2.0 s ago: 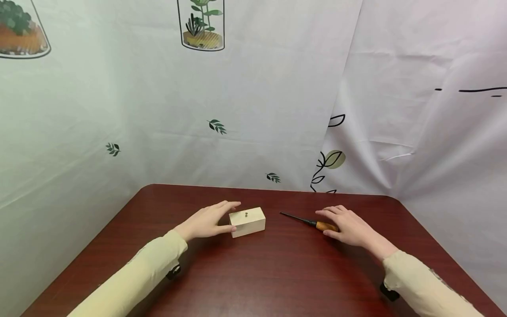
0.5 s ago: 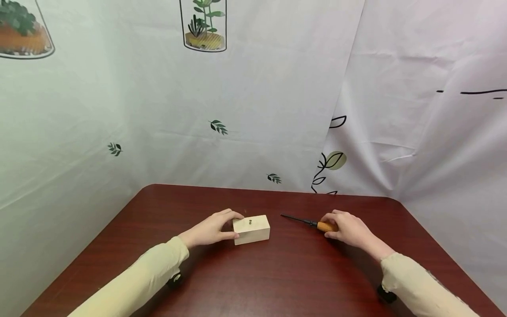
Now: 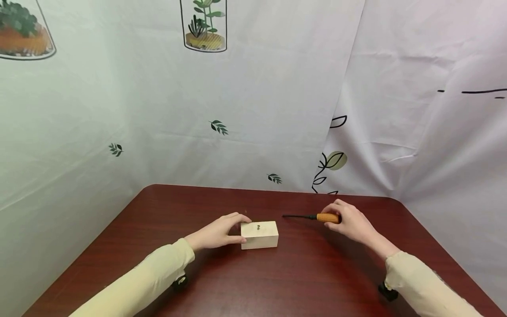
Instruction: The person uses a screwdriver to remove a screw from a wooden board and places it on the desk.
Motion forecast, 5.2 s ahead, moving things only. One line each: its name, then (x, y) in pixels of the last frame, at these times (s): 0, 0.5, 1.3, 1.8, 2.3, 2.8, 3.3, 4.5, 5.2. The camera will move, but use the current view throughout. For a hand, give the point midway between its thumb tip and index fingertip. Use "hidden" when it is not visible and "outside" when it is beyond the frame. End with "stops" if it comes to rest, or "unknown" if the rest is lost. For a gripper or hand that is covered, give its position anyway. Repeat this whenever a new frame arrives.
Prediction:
light wooden block: (260, 234) (265, 237) (274, 243) (273, 247) stops
orange-handled screwdriver: (313, 217) (311, 211) (305, 203) (293, 199) (285, 206) (283, 207) (282, 205) stops
small metal screw: (258, 227) (265, 230) (272, 235) (272, 239) stops
left hand: (245, 235) (251, 237) (258, 244) (258, 248) stops
right hand: (322, 223) (319, 212) (308, 192) (298, 182) (288, 187) (284, 186) (283, 181) (275, 182) (281, 181)

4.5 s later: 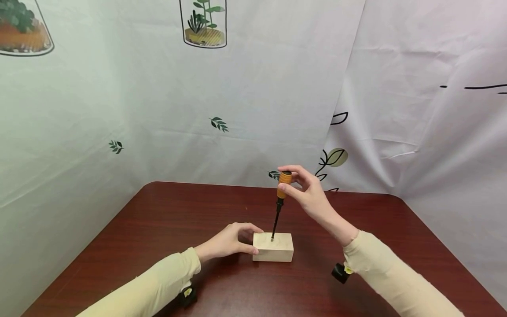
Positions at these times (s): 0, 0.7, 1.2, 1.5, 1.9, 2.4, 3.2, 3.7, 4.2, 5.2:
right hand: (276, 179) (281, 178) (279, 180) (280, 175) (283, 179) (278, 178) (281, 177) stops

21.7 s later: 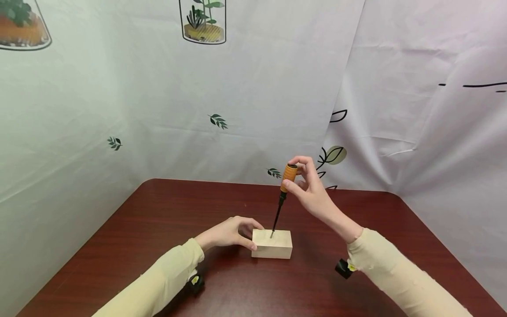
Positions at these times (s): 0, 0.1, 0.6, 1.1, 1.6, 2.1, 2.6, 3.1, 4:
orange-handled screwdriver: (283, 195) (283, 195) (284, 194) (287, 193) (289, 194) (294, 193) (305, 194) (311, 200) (316, 214)
right hand: (285, 172) (283, 173) (285, 172) (294, 170) (297, 171) (303, 169) (312, 177) (326, 193) (335, 216)

